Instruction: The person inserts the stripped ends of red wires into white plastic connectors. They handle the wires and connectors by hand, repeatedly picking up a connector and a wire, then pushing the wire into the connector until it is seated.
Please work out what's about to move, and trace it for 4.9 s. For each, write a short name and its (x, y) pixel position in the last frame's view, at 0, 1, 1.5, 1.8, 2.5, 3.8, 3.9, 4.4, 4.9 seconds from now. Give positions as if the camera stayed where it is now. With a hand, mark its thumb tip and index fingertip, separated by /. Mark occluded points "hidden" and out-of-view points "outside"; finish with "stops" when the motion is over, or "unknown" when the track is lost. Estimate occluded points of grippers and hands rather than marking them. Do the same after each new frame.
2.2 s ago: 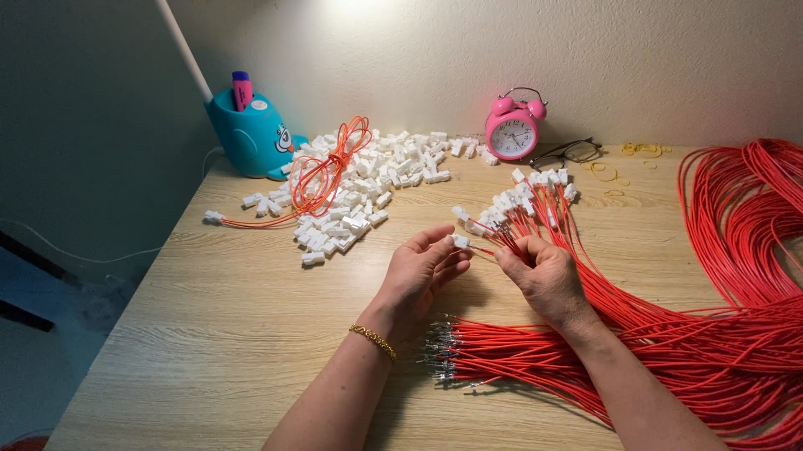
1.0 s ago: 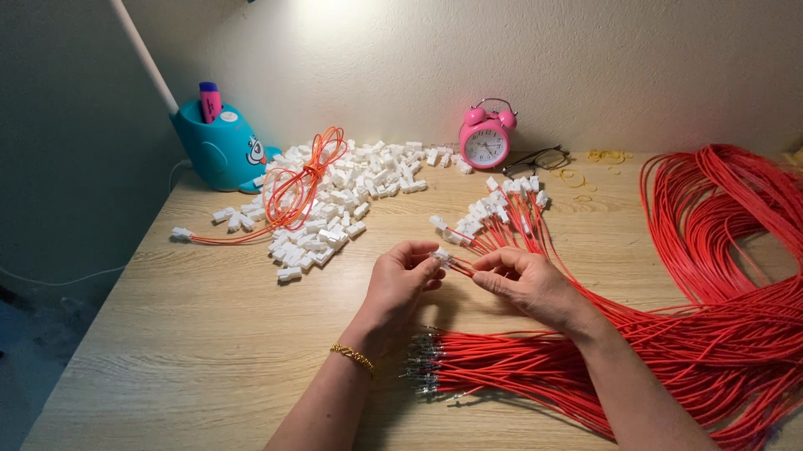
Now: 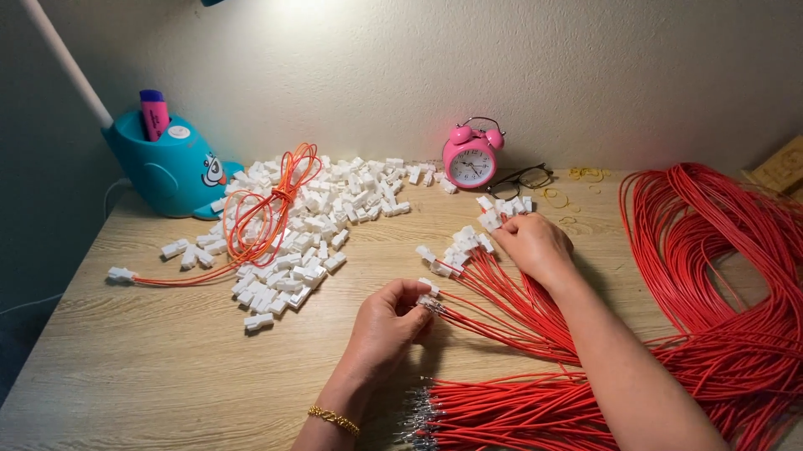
red wire: (504, 220) (518, 204) (510, 203) (522, 202) (526, 205) (495, 232) (501, 231) (500, 228) (472, 302)
left hand: (424, 311)/(431, 295) (404, 308)/(417, 276) (490, 240)/(497, 241) (495, 230)/(487, 233) (491, 226)/(486, 232) (480, 209)/(477, 208) (490, 211)/(491, 205) (430, 245)/(425, 222) (380, 299)/(381, 283)
right hand: (493, 232)/(500, 238) (520, 226)/(521, 236) (513, 220)/(514, 232) (522, 219)/(522, 232) (525, 221)/(524, 232) (513, 229)/(504, 226) (515, 224)/(513, 209) (511, 233)/(498, 247) (484, 282)/(467, 293)

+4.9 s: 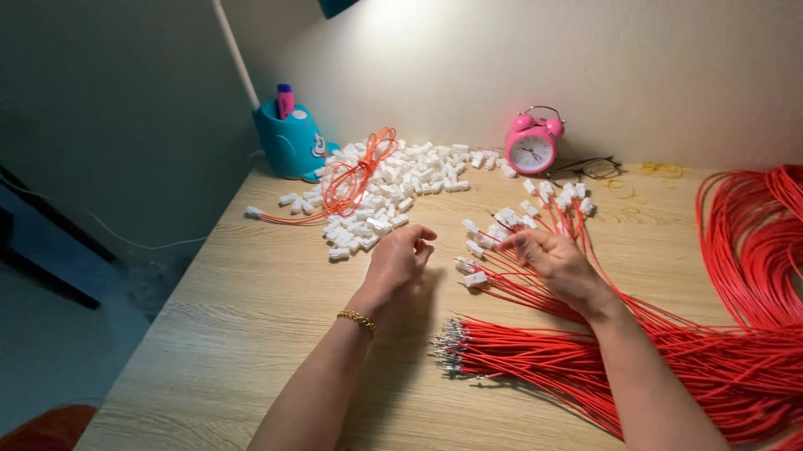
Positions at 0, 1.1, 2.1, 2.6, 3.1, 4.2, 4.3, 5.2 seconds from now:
red wire: (504, 251) (515, 219) (512, 234) (513, 223) (505, 229) (504, 231) (505, 232) (514, 236)
white plastic connector: hidden hidden (483, 235) (484, 221) (480, 218) (479, 223) (480, 223) (493, 233)
left hand: (431, 250)/(434, 238) (448, 207)/(444, 198) (490, 218)/(493, 222) (475, 214)/(485, 209) (471, 210)/(476, 207) (471, 221)/(475, 211) (473, 221)/(477, 212) (487, 229)/(491, 220)
right hand: (515, 232)/(501, 245) (515, 231)/(515, 231) (537, 215)/(526, 222) (515, 223)/(516, 224) (516, 232)/(521, 230) (522, 235)/(525, 240) (522, 236)/(524, 241) (517, 239)/(520, 238)

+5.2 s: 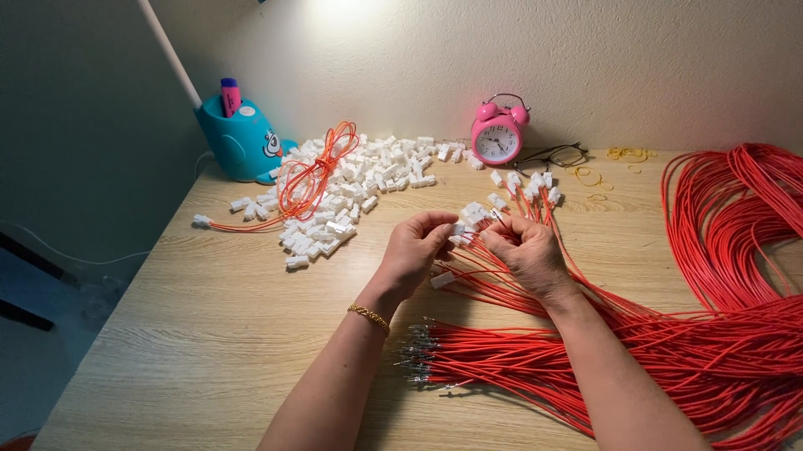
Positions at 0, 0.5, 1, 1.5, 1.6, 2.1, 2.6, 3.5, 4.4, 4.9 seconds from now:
red wire: (479, 233) (481, 232) (486, 213) hidden hidden hidden hidden hidden hidden hidden
white plastic connector: (458, 231) (462, 229) (458, 202) hidden hidden hidden hidden hidden hidden hidden
red wire: hidden hidden hidden (504, 206) (497, 214) (488, 219) (485, 219) (468, 229) stops
white plastic connector: hidden hidden hidden hidden hidden hidden (415, 195) (417, 207) (435, 216) (441, 221)
left hand: (452, 228)/(456, 218) (457, 227)/(460, 217) (448, 220)/(447, 197) (363, 205)/(369, 194) (348, 206)/(356, 199) (372, 209)/(369, 207) (416, 201)/(407, 186) (420, 208)/(420, 199) (425, 214)/(433, 204) (432, 212)/(439, 211)
right hand: (482, 237)/(486, 235) (483, 232)/(485, 231) (504, 211)/(500, 210) (498, 217)/(507, 209) (492, 220)/(502, 218) (486, 226)/(494, 224) (485, 225)/(495, 223) (478, 227)/(485, 224) (485, 228)/(483, 233) (482, 232)/(482, 236)

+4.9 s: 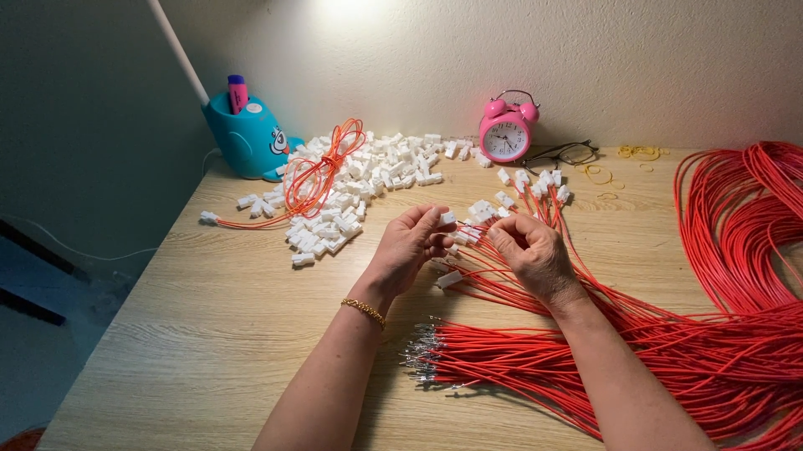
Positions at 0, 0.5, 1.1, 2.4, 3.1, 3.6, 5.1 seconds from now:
left hand: (439, 209)/(447, 208) (440, 209)/(449, 208) (443, 210)/(447, 215) (456, 217)/(459, 215) (451, 219)/(456, 216) (455, 219)/(458, 216) (442, 224)/(445, 218)
right hand: (490, 229)/(489, 234) (489, 235)/(490, 237) (489, 237)/(490, 238) (483, 236)/(484, 236) (479, 235)/(483, 235) (482, 230)/(481, 230) (544, 239)/(545, 244)

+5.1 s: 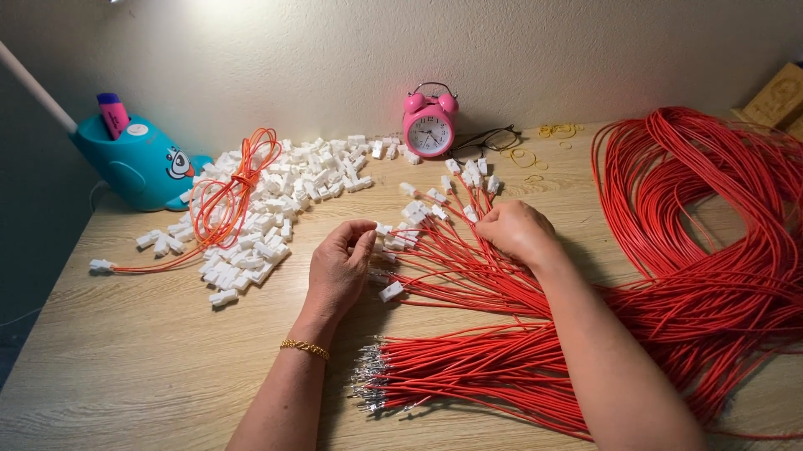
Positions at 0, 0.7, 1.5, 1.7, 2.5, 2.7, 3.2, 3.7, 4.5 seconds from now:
right hand: (478, 232)/(481, 235) (494, 224)/(487, 225) (501, 223)/(491, 227) (476, 226)/(485, 224) (452, 234)/(464, 228) (451, 225)/(459, 225) (476, 219)/(471, 217) (461, 231)/(464, 236) (474, 208)/(471, 219)

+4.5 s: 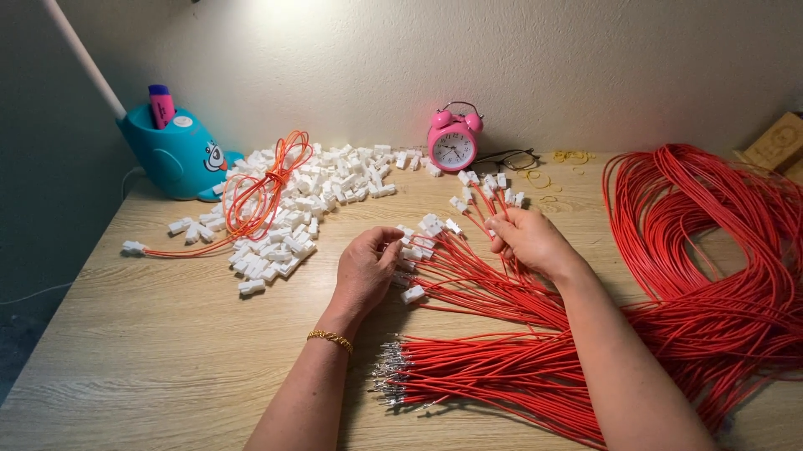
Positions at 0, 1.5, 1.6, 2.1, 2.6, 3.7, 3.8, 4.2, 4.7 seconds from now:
red wire: (483, 225) (446, 228) (449, 226) (442, 236) (441, 239) (440, 240) (441, 241) (441, 243) hidden
white plastic connector: hidden hidden hidden (407, 221) (405, 222) (418, 230) (419, 229) (423, 230) hidden
left hand: (396, 245)/(401, 234) (387, 186)/(387, 190) (399, 187)/(397, 183) (399, 220)/(400, 209) (397, 221)/(397, 210) (415, 226)/(410, 215) (415, 225)/(409, 215) (421, 228)/(416, 220) (375, 220)/(365, 202)
right hand: (495, 221)/(490, 231) (457, 231)/(455, 237) (455, 231)/(455, 236) (453, 239)/(457, 239) (452, 245)/(454, 244) (449, 247)/(451, 248) (451, 245)/(454, 247) (448, 246)/(451, 247) (483, 232)/(489, 216)

